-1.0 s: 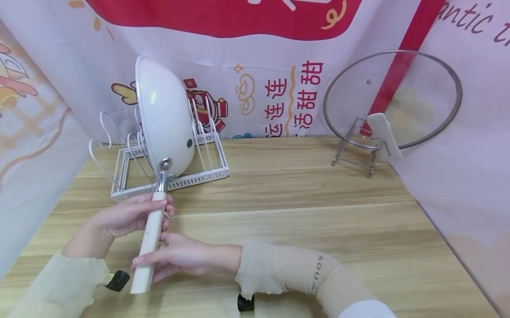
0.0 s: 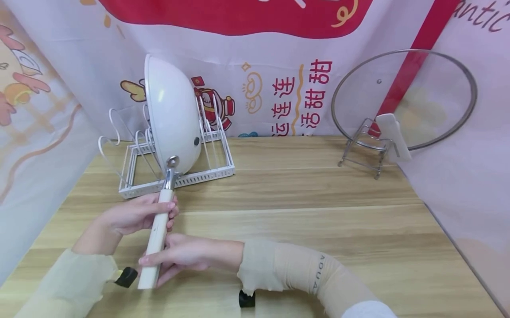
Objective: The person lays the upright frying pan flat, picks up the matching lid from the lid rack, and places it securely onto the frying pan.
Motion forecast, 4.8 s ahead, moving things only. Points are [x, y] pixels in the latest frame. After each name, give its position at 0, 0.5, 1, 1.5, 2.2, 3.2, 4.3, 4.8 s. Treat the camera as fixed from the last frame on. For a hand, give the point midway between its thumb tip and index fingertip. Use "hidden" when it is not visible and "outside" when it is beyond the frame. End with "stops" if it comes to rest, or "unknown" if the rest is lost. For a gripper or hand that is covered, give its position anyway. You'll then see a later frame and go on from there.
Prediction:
white frying pan with dark interior: [173, 122] [172, 122] [175, 121] [174, 120] [172, 118] [167, 109] [164, 94] [158, 89]
left hand: [170, 207] [172, 206] [178, 204] [179, 203] [180, 202] [184, 194] [190, 189] [190, 189]
right hand: [140, 262] [144, 261] [154, 258] [156, 259] [158, 258] [168, 246] [178, 240] [181, 239]

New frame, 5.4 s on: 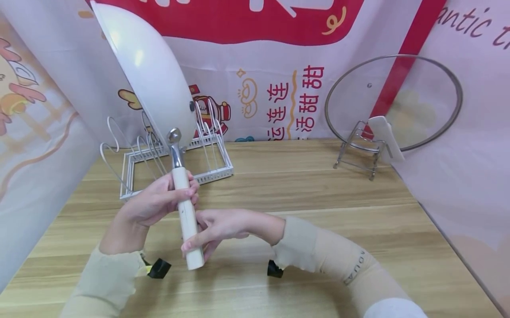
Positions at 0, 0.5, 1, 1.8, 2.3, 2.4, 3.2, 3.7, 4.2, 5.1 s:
white frying pan with dark interior: [155, 87] [160, 83] [167, 81] [177, 81] [181, 82] [183, 80] [203, 78] [220, 79] [232, 79] [252, 88]
left hand: [190, 190] [191, 189] [196, 188] [205, 185] [203, 177] [206, 178] [221, 180] [232, 179] [243, 183] [257, 189]
right hand: [183, 240] [184, 241] [185, 242] [190, 240] [194, 238] [197, 238] [210, 236] [221, 235] [232, 233] [245, 237]

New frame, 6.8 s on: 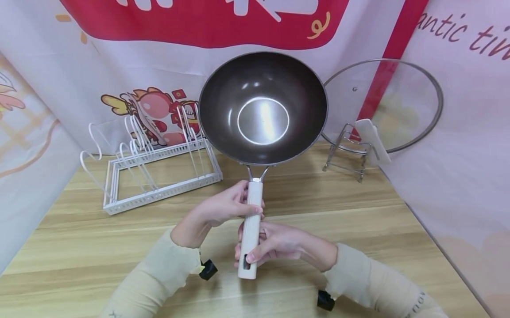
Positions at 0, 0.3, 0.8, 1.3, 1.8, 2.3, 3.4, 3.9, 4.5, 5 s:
white frying pan with dark interior: [262, 117] [261, 121] [265, 127] [267, 131] [267, 138] [266, 145] [266, 151] [266, 153] [263, 156] [263, 158]
left hand: [255, 201] [256, 203] [258, 206] [259, 209] [261, 213] [262, 218] [264, 219] stops
right hand: [241, 250] [241, 252] [243, 253] [244, 255] [246, 258] [247, 260] stops

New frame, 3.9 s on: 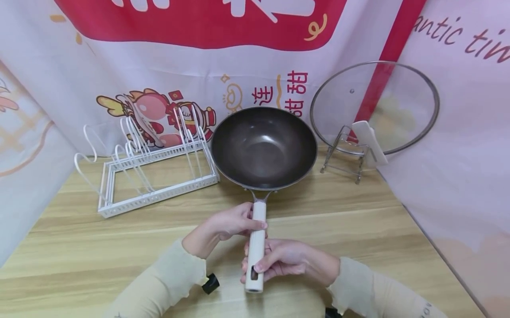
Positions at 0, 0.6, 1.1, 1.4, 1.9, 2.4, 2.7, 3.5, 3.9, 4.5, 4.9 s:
white frying pan with dark interior: [264, 155] [261, 158] [261, 160] stops
left hand: [261, 222] [260, 223] [261, 224] [261, 225] [261, 227] [260, 226] [261, 225] [261, 224] [261, 223] [252, 221] [248, 223]
right hand: [248, 262] [247, 263] [247, 262] [248, 263] [248, 263] [247, 262] [247, 261] [247, 261] [249, 266] [259, 257] [272, 243]

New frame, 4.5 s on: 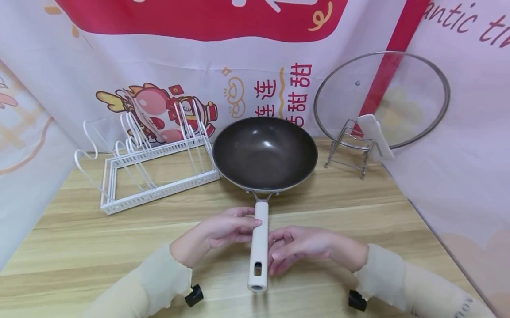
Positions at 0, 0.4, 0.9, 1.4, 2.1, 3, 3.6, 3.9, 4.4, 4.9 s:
left hand: [255, 218] [251, 220] [243, 211] [246, 180] [274, 137] [310, 126] [323, 124] [329, 122] [331, 127] [341, 133]
right hand: [262, 255] [275, 241] [290, 218] [305, 196] [315, 182] [344, 159] [361, 159] stops

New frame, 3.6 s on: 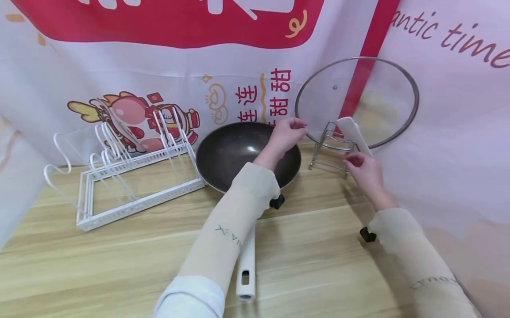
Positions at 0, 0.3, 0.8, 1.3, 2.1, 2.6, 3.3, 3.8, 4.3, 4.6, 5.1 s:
left hand: [304, 127] [309, 125] [312, 130] [322, 135] [325, 137] [324, 138] [323, 138] [322, 139] stops
right hand: [341, 160] [346, 161] [345, 163] [344, 162] [343, 164] [342, 163] [341, 165] [341, 167] [340, 169] stops

